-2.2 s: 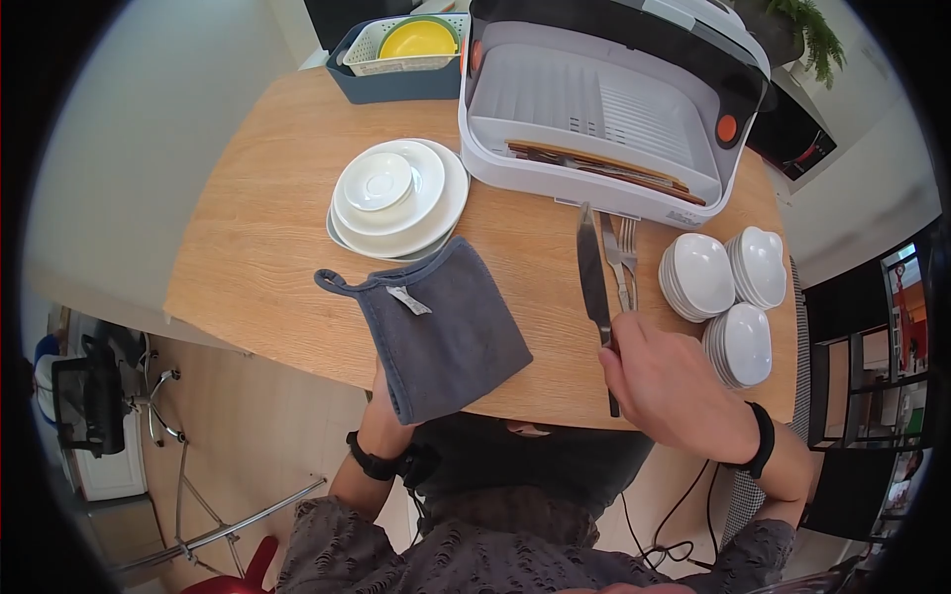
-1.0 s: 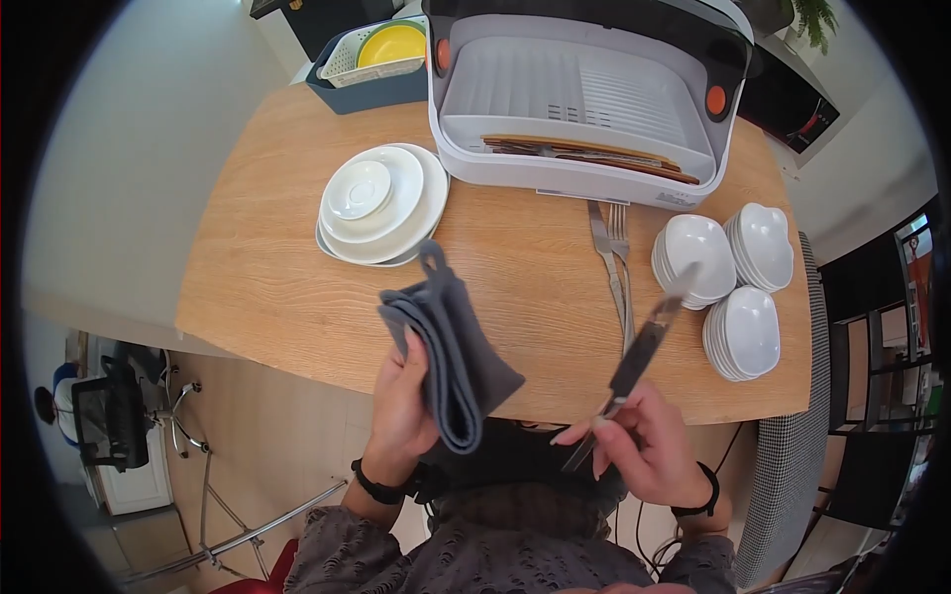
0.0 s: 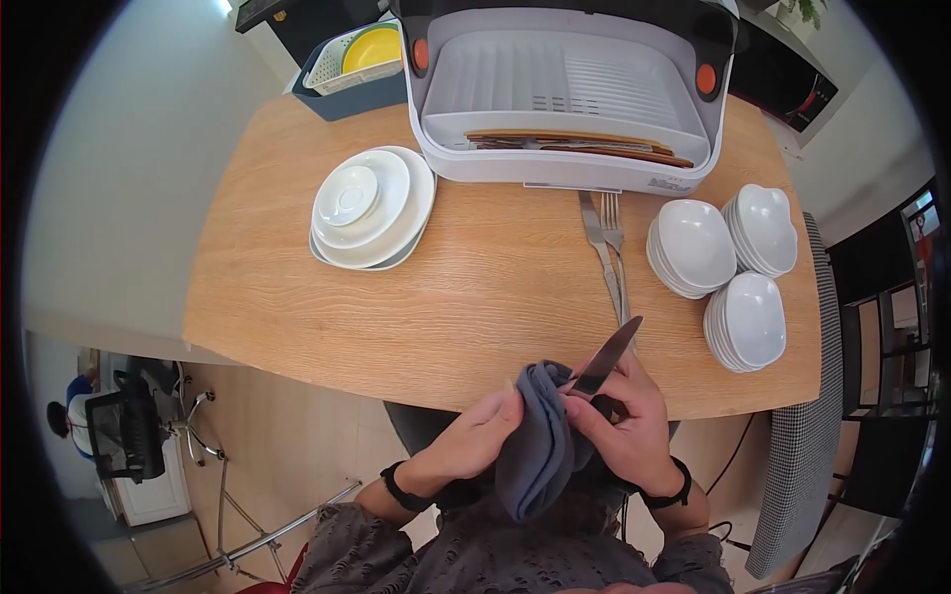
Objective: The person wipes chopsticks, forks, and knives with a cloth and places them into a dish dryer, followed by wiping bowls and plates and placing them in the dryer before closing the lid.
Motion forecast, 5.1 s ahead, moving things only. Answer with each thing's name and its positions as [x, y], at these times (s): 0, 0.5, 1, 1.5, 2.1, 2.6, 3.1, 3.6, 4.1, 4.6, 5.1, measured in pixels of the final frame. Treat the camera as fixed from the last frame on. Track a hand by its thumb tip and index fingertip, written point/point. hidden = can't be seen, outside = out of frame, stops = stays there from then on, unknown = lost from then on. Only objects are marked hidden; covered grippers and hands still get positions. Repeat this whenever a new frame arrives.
gray cloth: [538, 438] [558, 448] [462, 427] [398, 363] [396, 359] [380, 345] [386, 342] [506, 379] [436, 356] [571, 437] [565, 441]
steel table knife: [584, 386] [618, 386] [794, 308] [556, 115] [548, 135] hidden hidden hidden hidden hidden hidden
steel fork: [620, 264] [620, 264] [620, 264] [620, 264] [620, 264] [620, 264] [603, 275] [529, 367] [550, 389] [643, 379] [614, 406]
left hand: [533, 400]/[562, 385] [572, 463]/[578, 430] [453, 421]/[480, 402] [355, 312]/[417, 315] [357, 320]/[413, 312] [331, 309]/[392, 273] [342, 305]/[405, 272] [480, 364]/[509, 337] [415, 343]/[454, 315] [577, 446]/[589, 410] [580, 458]/[586, 419]
right hand: [562, 408]/[568, 390] [618, 369]/[615, 375] [790, 287]/[773, 288] [571, 125]/[572, 115] [569, 144]/[577, 134] [625, 306]/[633, 303] [613, 300]/[629, 302] [545, 433]/[555, 420] [564, 439]/[573, 430] [624, 377]/[621, 384] [611, 400]/[599, 412]

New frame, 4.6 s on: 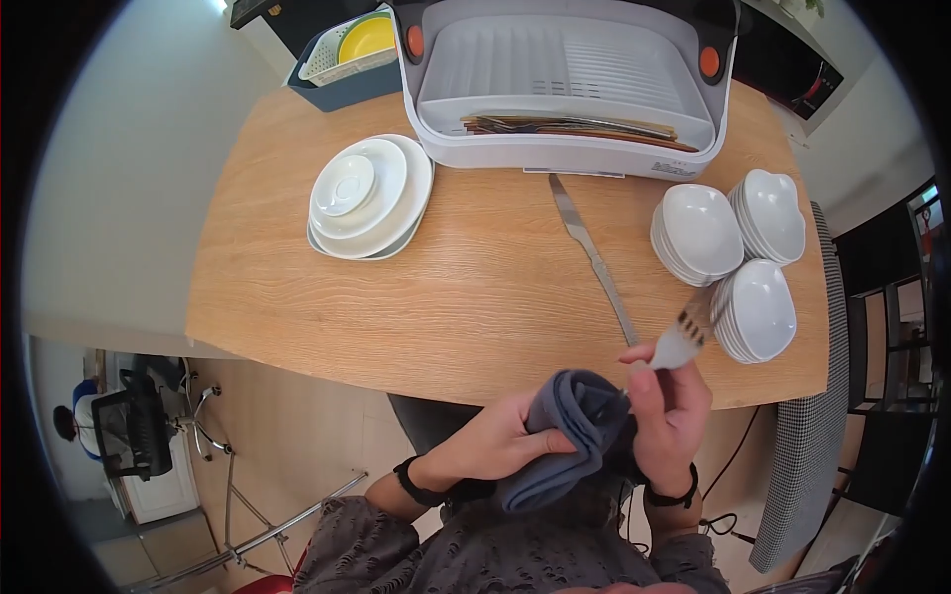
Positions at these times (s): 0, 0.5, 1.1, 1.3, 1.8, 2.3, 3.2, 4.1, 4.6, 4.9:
gray cloth: [572, 431] [566, 435] [484, 413] [406, 345] [412, 339] [413, 339] [414, 342] [392, 334] [422, 337] [488, 350]
steel fork: [646, 371] [615, 399] [751, 233] [618, 94] [579, 119] [574, 114] [573, 105] [565, 115] [565, 115] hidden
steel table knife: [597, 260] [597, 260] [597, 260] [597, 260] [597, 260] [597, 260] [597, 260] [597, 260] [522, 298] [533, 347]
left hand: [578, 440]/[591, 402] [581, 453]/[588, 412] [482, 405]/[504, 388] [372, 310]/[429, 296] [367, 298]/[429, 290] [369, 300]/[433, 293] [369, 302]/[434, 295] [353, 296]/[416, 266] [371, 322]/[422, 305] [458, 327]/[496, 322]
right hand: [627, 368]/[623, 376] [613, 393]/[601, 405] [736, 208]/[736, 221] [627, 117]/[654, 118] [575, 135]/[602, 128] [582, 116]/[595, 109] [585, 104]/[587, 103] [603, 283]/[615, 285] [555, 341]/[579, 332] [533, 441]/[555, 431]

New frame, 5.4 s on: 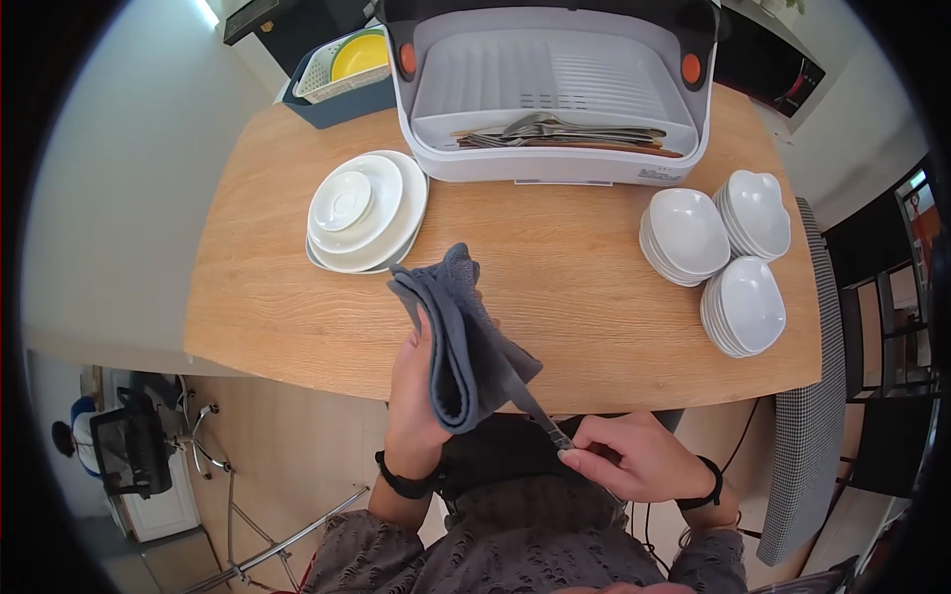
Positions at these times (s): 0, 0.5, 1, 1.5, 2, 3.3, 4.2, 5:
gray cloth: [464, 342] [537, 376] [574, 437] [546, 444] [486, 399] [393, 344] [398, 338] [454, 365]
steel table knife: [550, 428] [533, 318] [627, 386] [629, 389] [757, 263] [569, 134] [587, 138] hidden
left hand: [420, 308]/[466, 300] [540, 373]/[553, 365] [583, 449]/[592, 416] [564, 454]/[572, 420] [484, 390]/[502, 379] [346, 315]/[405, 280] [351, 302]/[408, 265] [411, 321]/[472, 291]
right hand: [571, 457]/[587, 457] [588, 400]/[596, 405] [638, 362]/[639, 390] [614, 382]/[617, 388] [725, 282]/[733, 272] [600, 134]/[593, 124] [686, 189]/[701, 180] [692, 189]/[706, 177]

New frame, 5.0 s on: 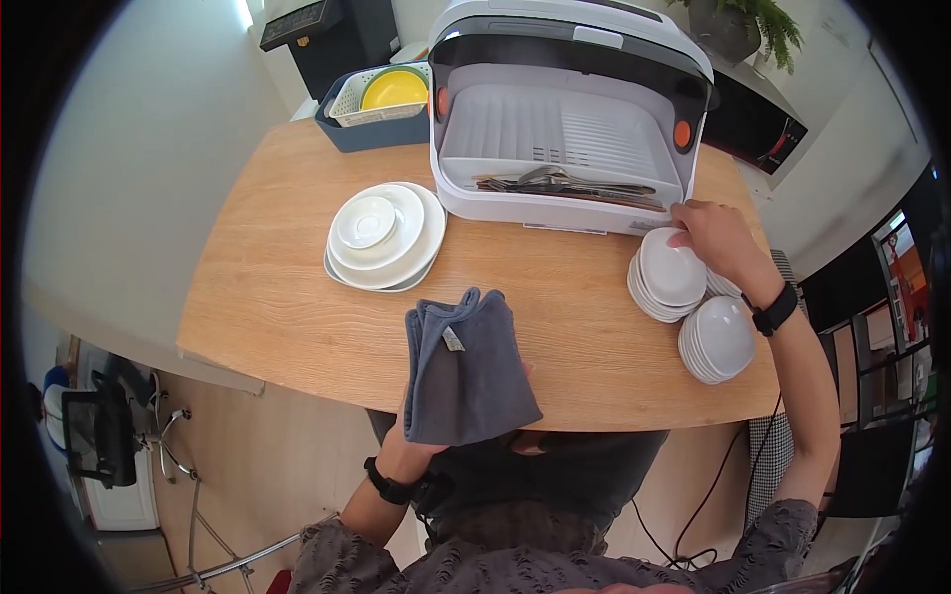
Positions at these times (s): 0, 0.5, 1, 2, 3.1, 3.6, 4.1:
gray cloth: [467, 374] [548, 374] [526, 378] [518, 380] [510, 377] [480, 337] [477, 333]
small white bowl: [672, 266] [594, 346] [565, 361] [560, 375] [582, 384] [625, 129] [624, 130]
left hand: [434, 331]/[487, 312] [530, 367]/[544, 348] [542, 372]/[522, 335] [527, 378]/[514, 334] [501, 370]/[505, 342] [439, 318]/[461, 304] [432, 314]/[459, 302]
right hand: [674, 238]/[687, 228] [629, 331]/[632, 305] [587, 387]/[581, 339] [585, 406]/[586, 361] [613, 396]/[608, 358] [642, 140]/[635, 147] [640, 138]/[634, 141]

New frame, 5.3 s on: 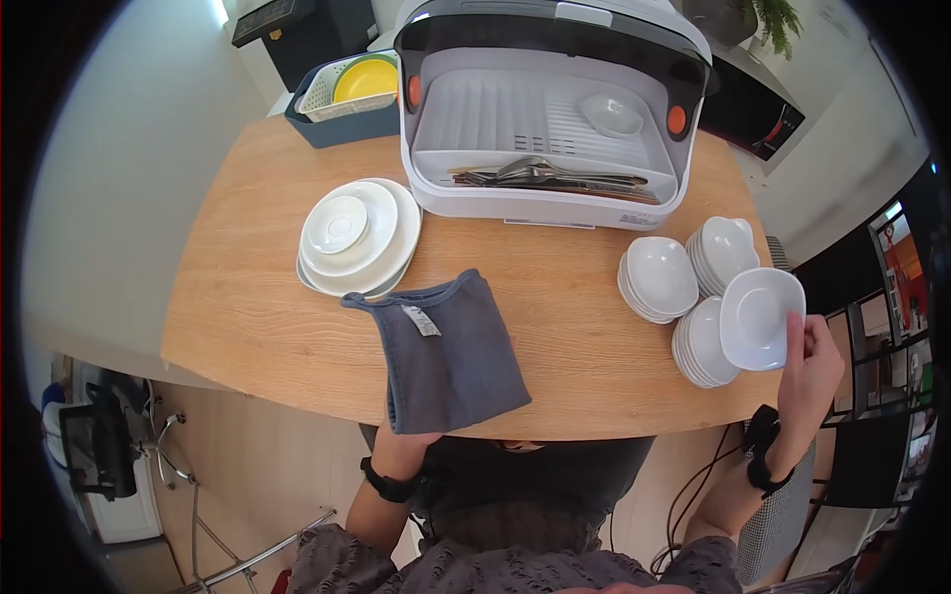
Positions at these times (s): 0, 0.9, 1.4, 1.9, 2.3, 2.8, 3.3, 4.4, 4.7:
gray cloth: [450, 356] [546, 372] [537, 253] [487, 203] [502, 206] [587, 327] [493, 282] [467, 309] [496, 310]
small white bowl: [762, 318] [566, 399] [547, 288] [528, 202] [526, 244] [573, 357] [608, 191] [607, 107] [607, 107]
left hand: [398, 350]/[442, 329] [533, 374]/[532, 327] [531, 254]/[528, 202] [492, 182]/[467, 161] [502, 200]/[482, 160] [567, 318]/[591, 272] [499, 249]/[499, 222] [418, 279]/[470, 267] [418, 300]/[474, 285]
right hand: [788, 315]/[787, 327] [584, 380]/[587, 347] [583, 263]/[587, 244] [540, 189]/[550, 183] [550, 219]/[560, 209] [611, 349]/[629, 336] [646, 206]/[640, 221] [743, 301]/[766, 303] [739, 339]/[753, 345]

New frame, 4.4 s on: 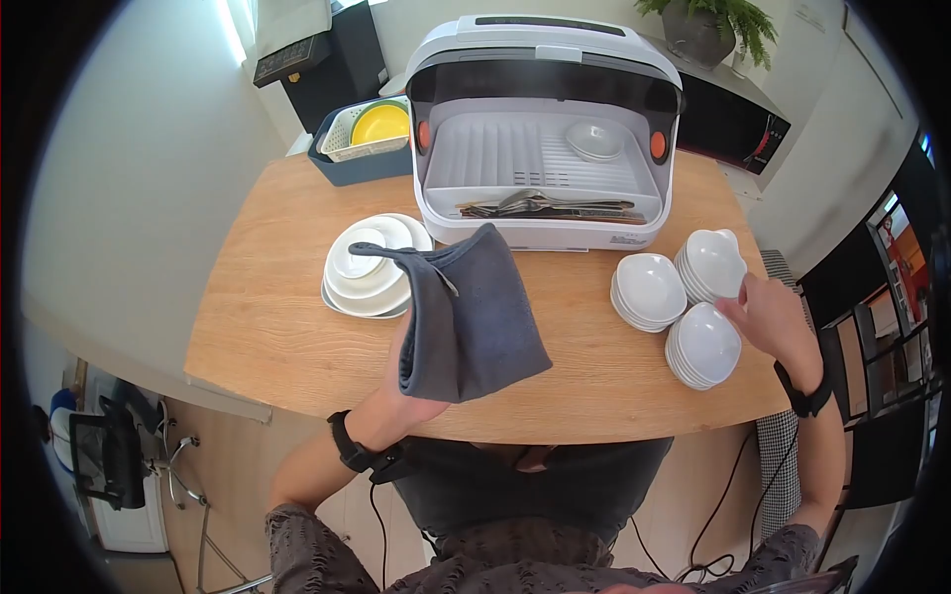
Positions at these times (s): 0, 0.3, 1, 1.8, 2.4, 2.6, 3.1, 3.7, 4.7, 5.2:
gray cloth: [468, 316] [493, 318] [564, 384] [542, 299] [563, 338] [528, 315] [476, 301] [437, 324] [524, 325] [568, 354]
small white bowl: [709, 342] [709, 342] [614, 344] [596, 299] [592, 346] [587, 302] [587, 256] [600, 108] stops
small white bowl: hidden hidden [716, 339] [716, 339] [716, 339] [716, 339] [716, 339] [716, 339] [718, 350] [617, 338]
left hand: [426, 290]/[470, 282] [427, 310]/[474, 297] [550, 357]/[566, 343] [538, 296]/[515, 262] [532, 340]/[534, 296] [530, 312]/[509, 283] [467, 294]/[454, 279] [408, 311]/[409, 300] [483, 316]/[514, 300] [566, 336]/[568, 317]
right hand: [725, 302]/[749, 301] [727, 339]/[743, 345] [658, 351]/[668, 327] [598, 332]/[604, 323] [599, 346]/[597, 325] [597, 351]/[598, 329] [616, 263]/[618, 277] [615, 158]/[610, 172] [744, 358]/[747, 383] [643, 331]/[649, 322]

